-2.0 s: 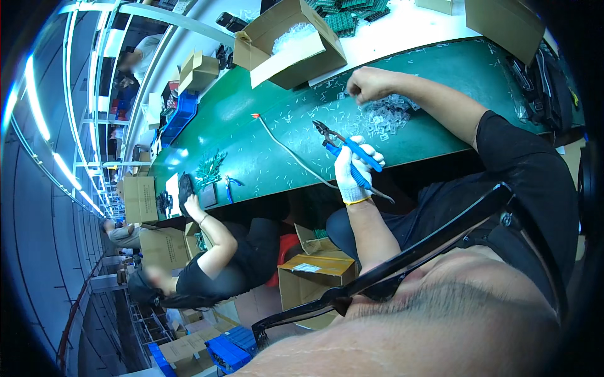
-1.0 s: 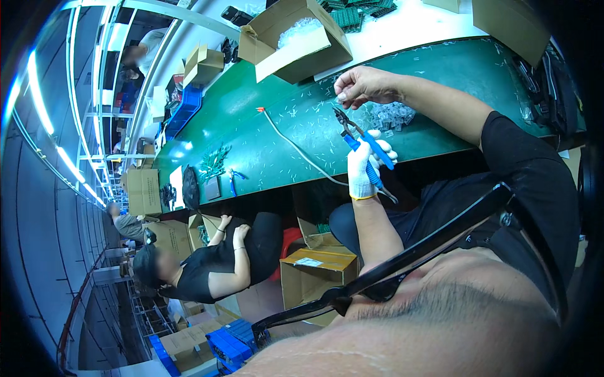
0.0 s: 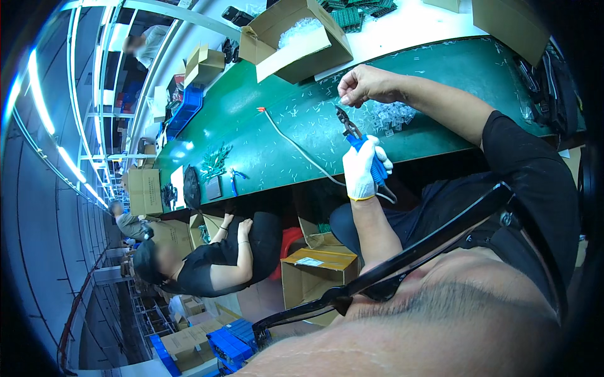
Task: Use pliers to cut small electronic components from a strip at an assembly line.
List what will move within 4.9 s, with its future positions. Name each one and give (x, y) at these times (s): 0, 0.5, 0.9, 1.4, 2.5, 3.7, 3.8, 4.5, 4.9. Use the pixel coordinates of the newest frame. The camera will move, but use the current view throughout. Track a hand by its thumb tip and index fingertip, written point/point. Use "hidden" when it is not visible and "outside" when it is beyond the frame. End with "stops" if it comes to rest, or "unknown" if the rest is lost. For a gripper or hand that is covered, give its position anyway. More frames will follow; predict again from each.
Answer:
blue-handled cutting pliers: (359, 139) (346, 142) (352, 138) (354, 138) (364, 137) (340, 142) stops
small clear plastic part: (340, 101) (366, 104) hidden hidden hidden hidden hidden hidden hidden
small clear plastic part: hidden hidden (345, 89) (341, 88) (342, 103) (354, 84) (372, 84) hidden hidden
left hand: (368, 142)/(374, 140) (347, 145)/(362, 135) (354, 138)/(368, 131) (357, 138)/(370, 132) (370, 145)/(380, 137) (334, 140)/(354, 131) (336, 137)/(357, 129) stops
right hand: (344, 104)/(346, 100) (372, 105)/(367, 101) (354, 99)/(349, 92) (346, 96)/(336, 81) (349, 103)/(341, 94) (365, 81)/(353, 83) (383, 81)/(375, 82) (378, 133)/(368, 104) (392, 111)/(383, 93)

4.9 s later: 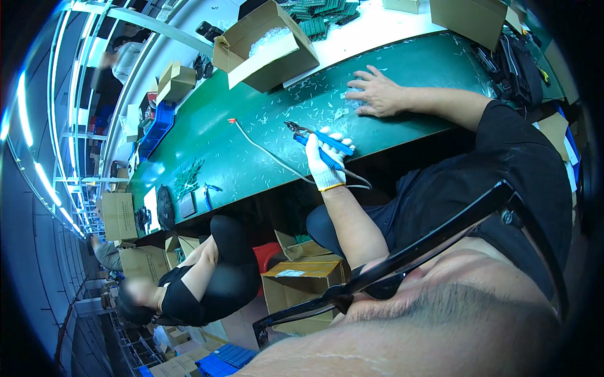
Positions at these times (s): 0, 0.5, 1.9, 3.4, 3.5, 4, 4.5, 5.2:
blue-handled cutting pliers: (313, 139) (313, 139) (312, 139) (299, 154) stops
handful of clear plastic parts: (361, 100) (356, 97) (249, 44) hidden hidden hidden hidden hidden
handful of clear plastic parts: hidden hidden (363, 98) (358, 101) (358, 100) (360, 100) (358, 92) (238, 25)
left hand: (308, 136)/(326, 129) (308, 136)/(326, 130) (307, 136)/(326, 130) (295, 154)/(314, 141) (297, 153)/(315, 140) (298, 152)/(317, 140) (299, 152)/(318, 139) (295, 150)/(313, 138)
right hand: (359, 110)/(349, 93) (357, 105)/(357, 96) (236, 47)/(240, 28) (356, 107)/(348, 95) (354, 106)/(348, 88) (357, 110)/(360, 101) (354, 93)/(353, 86) (234, 30)/(238, 30)

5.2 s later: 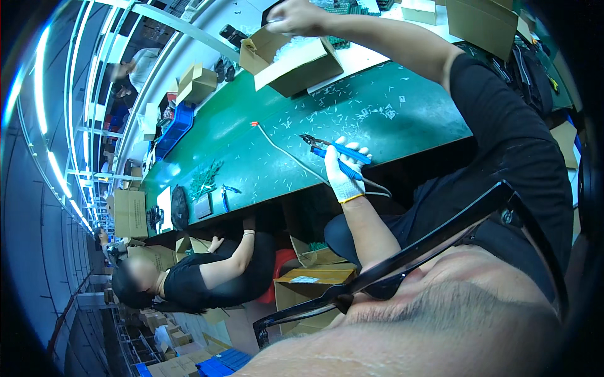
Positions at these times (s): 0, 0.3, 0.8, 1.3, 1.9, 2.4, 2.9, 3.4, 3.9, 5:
blue-handled cutting pliers: (329, 151) (343, 143) (333, 148) (337, 149) (335, 149) (333, 150) (331, 150) (331, 151) (331, 150) (352, 137)
handful of clear plastic parts: (279, 21) (303, 38) hidden hidden hidden hidden hidden hidden hidden hidden
few clear plastic parts: (382, 110) (382, 110) (382, 110) (415, 104) (402, 113) (395, 108) (389, 111) (370, 113) (371, 112) hidden
left hand: (326, 149)/(343, 140) (340, 139)/(356, 133) (332, 146)/(349, 136) (336, 145)/(352, 139) (334, 147)/(350, 139) (333, 148)/(349, 139) (331, 148)/(347, 139) (330, 149)/(345, 139) (330, 148)/(346, 139) (351, 145)/(354, 140)
right hand: (273, 26)/(277, 27) (285, 39)/(289, 23) (405, 93)/(401, 86) (404, 111)/(397, 104) (400, 117)/(391, 115) (396, 109)/(391, 107) (393, 106)/(386, 104) (376, 108)/(369, 107) (377, 104)/(371, 104) (362, 139)/(349, 137)

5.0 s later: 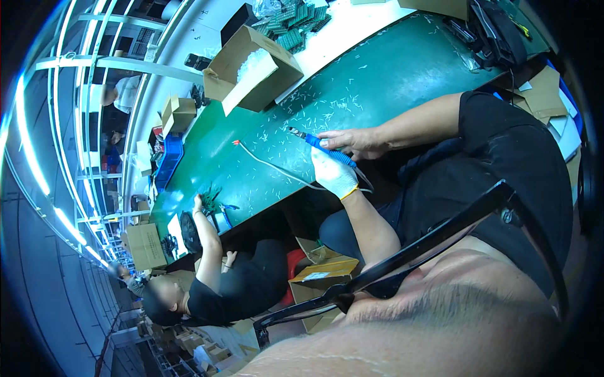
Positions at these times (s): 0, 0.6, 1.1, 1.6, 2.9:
blue-handled cutting pliers: (316, 142) (323, 142) (335, 198) (332, 216) (343, 177)
left hand: (316, 149)/(320, 142) (372, 122)/(359, 107) (412, 92)/(393, 63) (401, 59)/(388, 41) (284, 115)/(262, 120)
right hand: (321, 145)/(314, 142) (345, 153)/(304, 144) (379, 206)/(321, 209) (371, 212)/(318, 213) (386, 172)/(326, 175)

